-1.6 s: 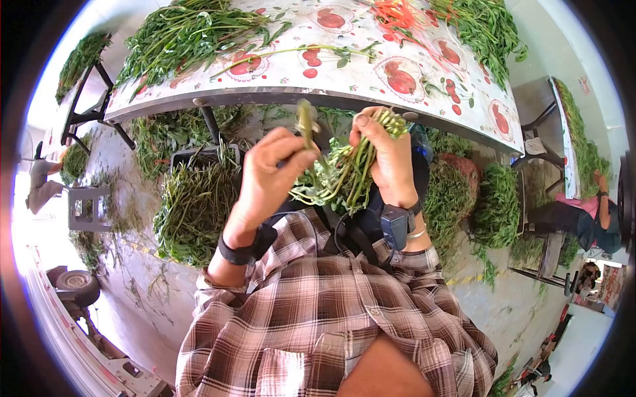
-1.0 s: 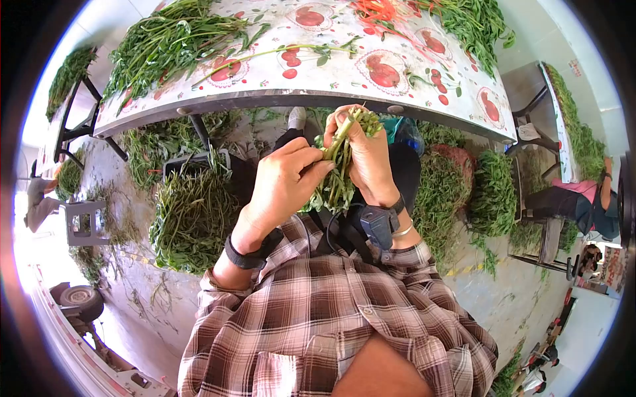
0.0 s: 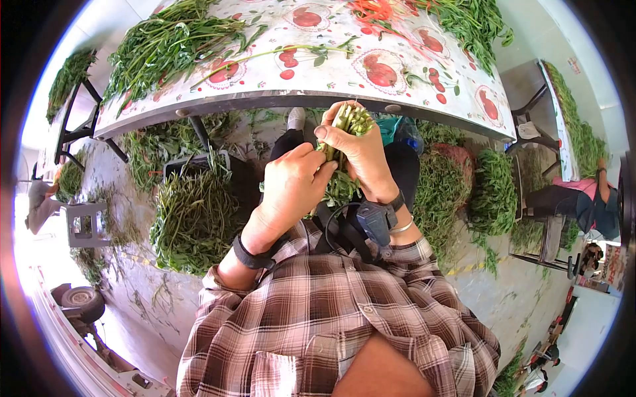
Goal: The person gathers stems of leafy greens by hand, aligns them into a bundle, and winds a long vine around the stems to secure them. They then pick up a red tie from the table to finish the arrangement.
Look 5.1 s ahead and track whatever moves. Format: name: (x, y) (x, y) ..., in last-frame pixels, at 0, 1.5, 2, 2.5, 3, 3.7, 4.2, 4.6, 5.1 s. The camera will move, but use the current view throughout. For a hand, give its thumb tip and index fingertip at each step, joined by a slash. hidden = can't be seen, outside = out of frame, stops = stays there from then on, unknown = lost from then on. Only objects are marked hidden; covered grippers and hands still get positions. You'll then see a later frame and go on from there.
bundle of leafy green stems: (340, 157) hidden (331, 166) (329, 168) (326, 167) stops
long thin leafy stem: (278, 51) (274, 53) (219, 20) (249, 57) (265, 97) (268, 99) (259, 99) (241, 103) (240, 103)
left hand: (331, 168)/(318, 171) (210, 78)/(209, 74) (211, 84)/(216, 78) (243, 102)/(255, 93) (295, 126)/(300, 112) (307, 132)/(313, 121) (306, 134)/(312, 126) stops

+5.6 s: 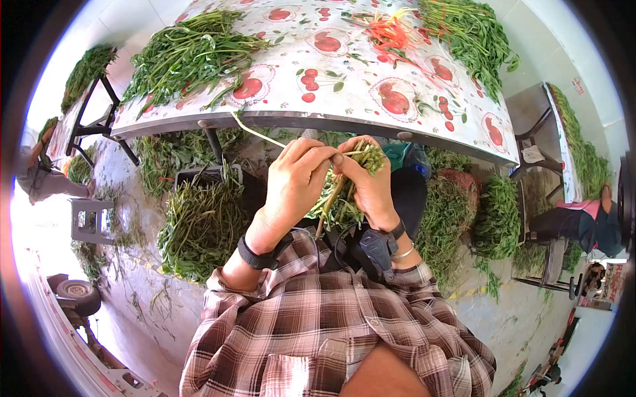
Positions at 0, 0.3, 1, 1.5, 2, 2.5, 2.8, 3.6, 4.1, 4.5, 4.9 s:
bundle of leafy green stems: (341, 189) (347, 187) (356, 184) (355, 182) (354, 183) (353, 184) (351, 184) (344, 192) stops
long thin leafy stem: (255, 133) (255, 132) (346, 168) (350, 166) (346, 163) (346, 166) (348, 169) hidden hidden hidden hidden
left hand: (324, 159)/(331, 151) (329, 159)/(332, 151) (345, 178)/(343, 166) (345, 179)/(343, 168) (344, 176)/(343, 164) (337, 179)/(338, 168) (341, 181)/(341, 173) (361, 196)/(343, 132) (363, 196)/(349, 145) (362, 191)/(349, 150) (352, 185)/(346, 151)
right hand: (337, 157)/(344, 150) (346, 153)/(353, 150) (357, 145)/(364, 145) (356, 144)/(361, 143) (350, 148)/(356, 145) (354, 147)/(355, 145) (353, 149)/(353, 151) (333, 171)/(335, 160) (332, 173)/(331, 155) stops

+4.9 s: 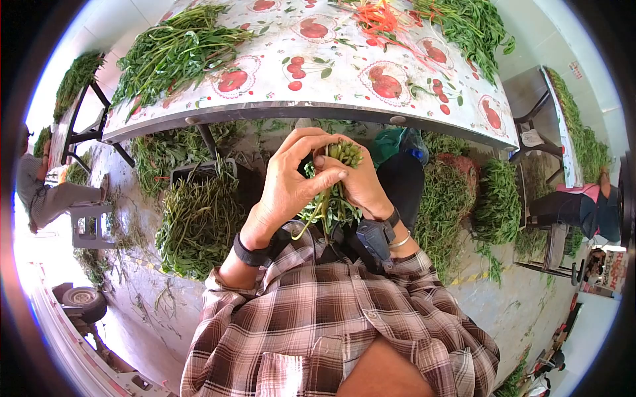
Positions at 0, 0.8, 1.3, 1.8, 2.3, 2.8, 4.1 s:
left hand: (343, 175)/(334, 139) (340, 174)/(333, 138) (341, 172)/(334, 139) (341, 171)/(335, 137) (345, 175)/(342, 135) (349, 180)/(346, 136) (351, 184)/(354, 145)
right hand: (318, 161)/(318, 149) (318, 160)/(319, 148) (320, 158)/(319, 147) (320, 158)/(319, 147) (322, 161)/(320, 150) (321, 167)/(321, 157) (319, 181)/(317, 175)

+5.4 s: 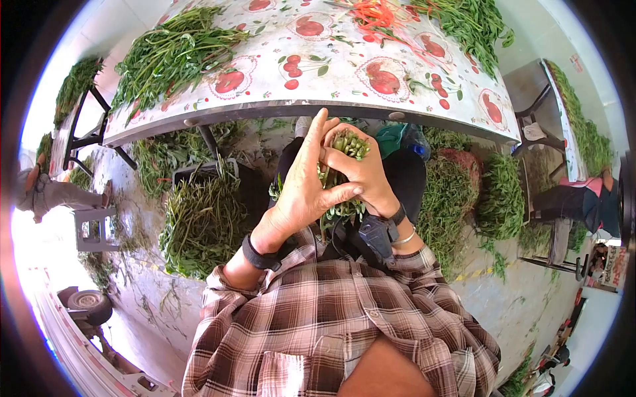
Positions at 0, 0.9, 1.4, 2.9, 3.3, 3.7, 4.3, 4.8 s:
bundle of leafy green stems: (337, 179) (336, 176) (337, 178) (334, 177) (336, 173) (335, 180) (333, 188) (334, 193)
left hand: (365, 194)/(319, 109) (360, 194)/(330, 126) (358, 193)/(332, 136) (356, 189)/(331, 144) (358, 189)/(336, 144) (353, 200)/(340, 174) (351, 200)/(348, 160) (339, 182)/(342, 174)
right hand: (323, 153)/(327, 148) (325, 148)/(331, 150) (325, 149)/(329, 149) (322, 149)/(325, 149) (324, 145)/(328, 144) (321, 154)/(328, 152) (325, 169)/(325, 164) (325, 167)/(326, 163)

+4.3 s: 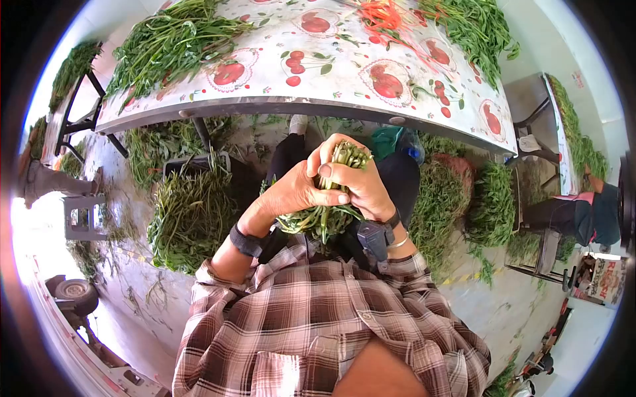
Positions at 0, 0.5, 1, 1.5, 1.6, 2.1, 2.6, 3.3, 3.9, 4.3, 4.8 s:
left hand: (348, 200)/(346, 159) (337, 182)/(340, 173) (333, 169)/(338, 171) (338, 178)/(341, 158) (337, 177)/(340, 157) (343, 189)/(339, 167) (351, 197)/(338, 140) (347, 195)/(341, 188) (347, 191)/(338, 188) (349, 192)/(344, 183) (352, 193)/(345, 185)
right hand: (324, 167)/(325, 163) (325, 166)/(326, 161) (326, 161)/(327, 156) (321, 159)/(322, 154) (320, 158)/(321, 154) (320, 157)/(323, 153) (321, 165)/(321, 158) (321, 163)/(326, 154) (323, 165)/(324, 141) (321, 165)/(326, 153) (340, 144)/(326, 151)

